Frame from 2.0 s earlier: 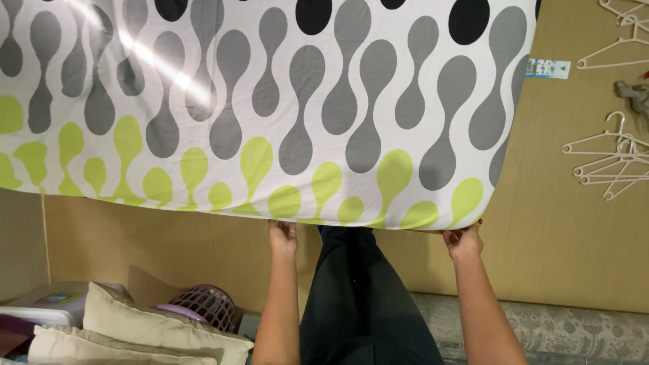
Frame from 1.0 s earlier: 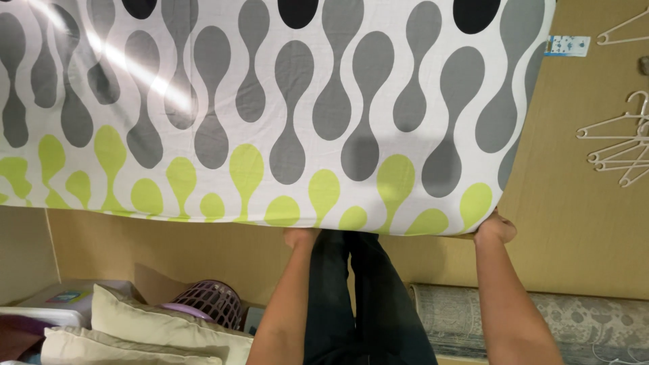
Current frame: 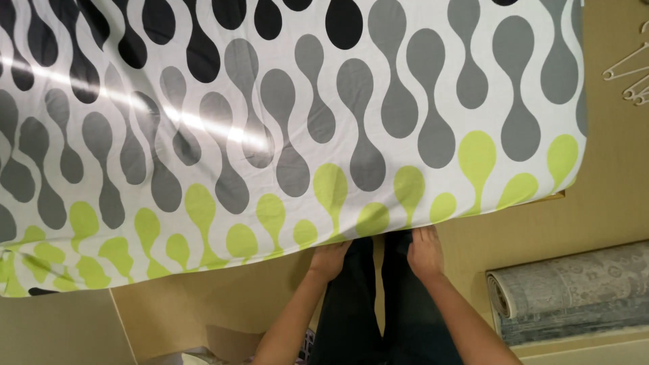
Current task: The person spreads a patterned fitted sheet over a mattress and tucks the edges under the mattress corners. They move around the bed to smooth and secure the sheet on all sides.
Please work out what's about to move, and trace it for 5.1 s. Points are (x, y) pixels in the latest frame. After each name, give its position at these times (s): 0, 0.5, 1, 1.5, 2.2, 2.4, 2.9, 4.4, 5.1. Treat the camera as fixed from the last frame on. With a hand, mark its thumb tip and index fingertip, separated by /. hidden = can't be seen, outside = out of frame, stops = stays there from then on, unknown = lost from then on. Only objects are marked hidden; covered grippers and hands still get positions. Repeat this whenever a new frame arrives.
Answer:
patterned fitted sheet: (284, 127) (302, 138) (290, 135) (307, 134) (315, 142) (315, 143) (326, 154) (330, 153) (366, 156)
left hand: (344, 254)/(350, 235) (358, 245)/(356, 224) (361, 246)/(359, 224) (425, 241)/(425, 219) (426, 220)/(430, 217) (426, 218)/(434, 215) (434, 219)/(431, 221) (479, 236)/(474, 215) (494, 235)/(475, 222)
right hand: (414, 241)/(418, 222) (414, 230)/(411, 224) (426, 246)/(421, 230) (469, 225)/(460, 215) (519, 194)/(500, 193) (513, 192)/(500, 189) (524, 199)/(519, 202) (527, 224)/(524, 204) (561, 159)/(530, 169)

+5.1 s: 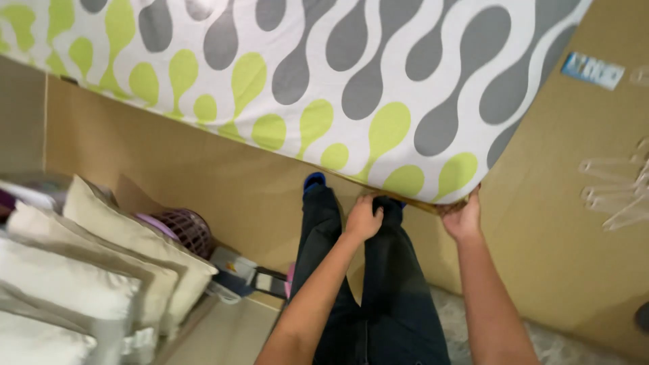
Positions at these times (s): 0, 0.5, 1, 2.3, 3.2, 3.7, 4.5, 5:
patterned fitted sheet: (324, 81) (385, 66) (361, 38) (361, 38) outside outside outside outside
left hand: (382, 211)/(376, 195) (353, 229)/(349, 220) (286, 221)/(284, 213) (28, 107)/(43, 104) outside outside outside outside
right hand: (478, 183)/(452, 180) (472, 177)/(451, 178) (362, 202)/(371, 194) (83, 63)/(98, 71) outside outside (77, 64)/(73, 63) (34, 47)/(46, 56)

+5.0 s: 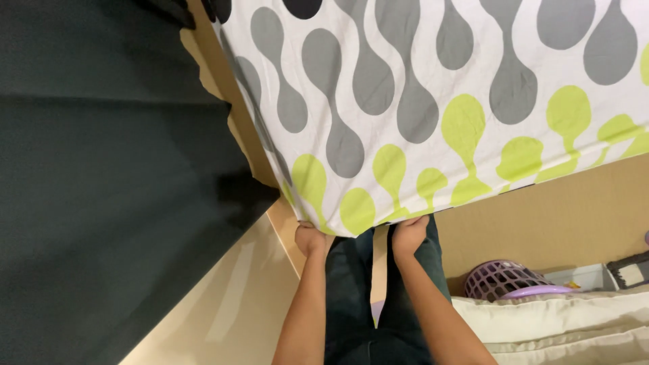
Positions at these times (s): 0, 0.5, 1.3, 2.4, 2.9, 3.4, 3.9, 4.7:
patterned fitted sheet: (426, 101) (424, 96) (417, 99) (448, 93) (444, 96) (446, 98) (439, 103) (413, 108)
left hand: (308, 221)/(314, 228) (298, 221)/(308, 228) (300, 214)/(306, 220) (309, 233)/(312, 227) (303, 216)/(315, 208) (310, 202)/(322, 192) (304, 202)/(306, 206) (302, 176)/(303, 187)
right hand: (417, 212)/(418, 214) (419, 213)/(408, 221) (430, 217)/(409, 218) (427, 243)/(431, 231) (410, 231)/(405, 220) (395, 217)/(394, 195) (375, 248)/(376, 233) (355, 231)/(350, 255)

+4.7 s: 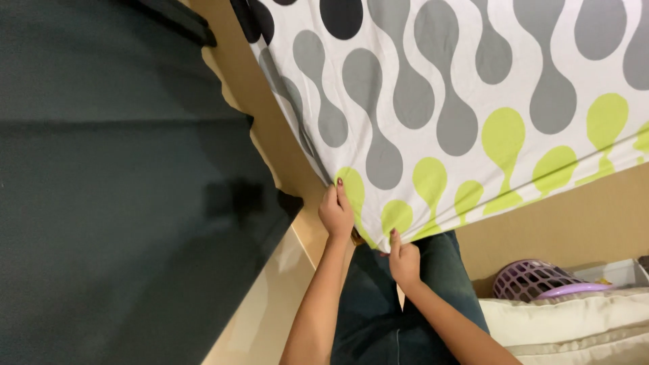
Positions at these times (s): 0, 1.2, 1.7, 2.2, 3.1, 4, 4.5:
patterned fitted sheet: (446, 112) (471, 76) (454, 99) (452, 105) (454, 110) (466, 115) (471, 116)
left hand: (340, 184)/(341, 194) (362, 240)/(371, 244) (364, 230)/(371, 224) (357, 231)/(357, 225) (344, 216)/(357, 204) (338, 167)/(333, 173) (334, 196)/(327, 188)
right hand: (391, 234)/(387, 258) (423, 248)/(426, 236) (421, 236)/(418, 238) (429, 250)/(429, 233) (420, 228)/(418, 201) (407, 248)/(419, 230) (424, 248)/(428, 231)

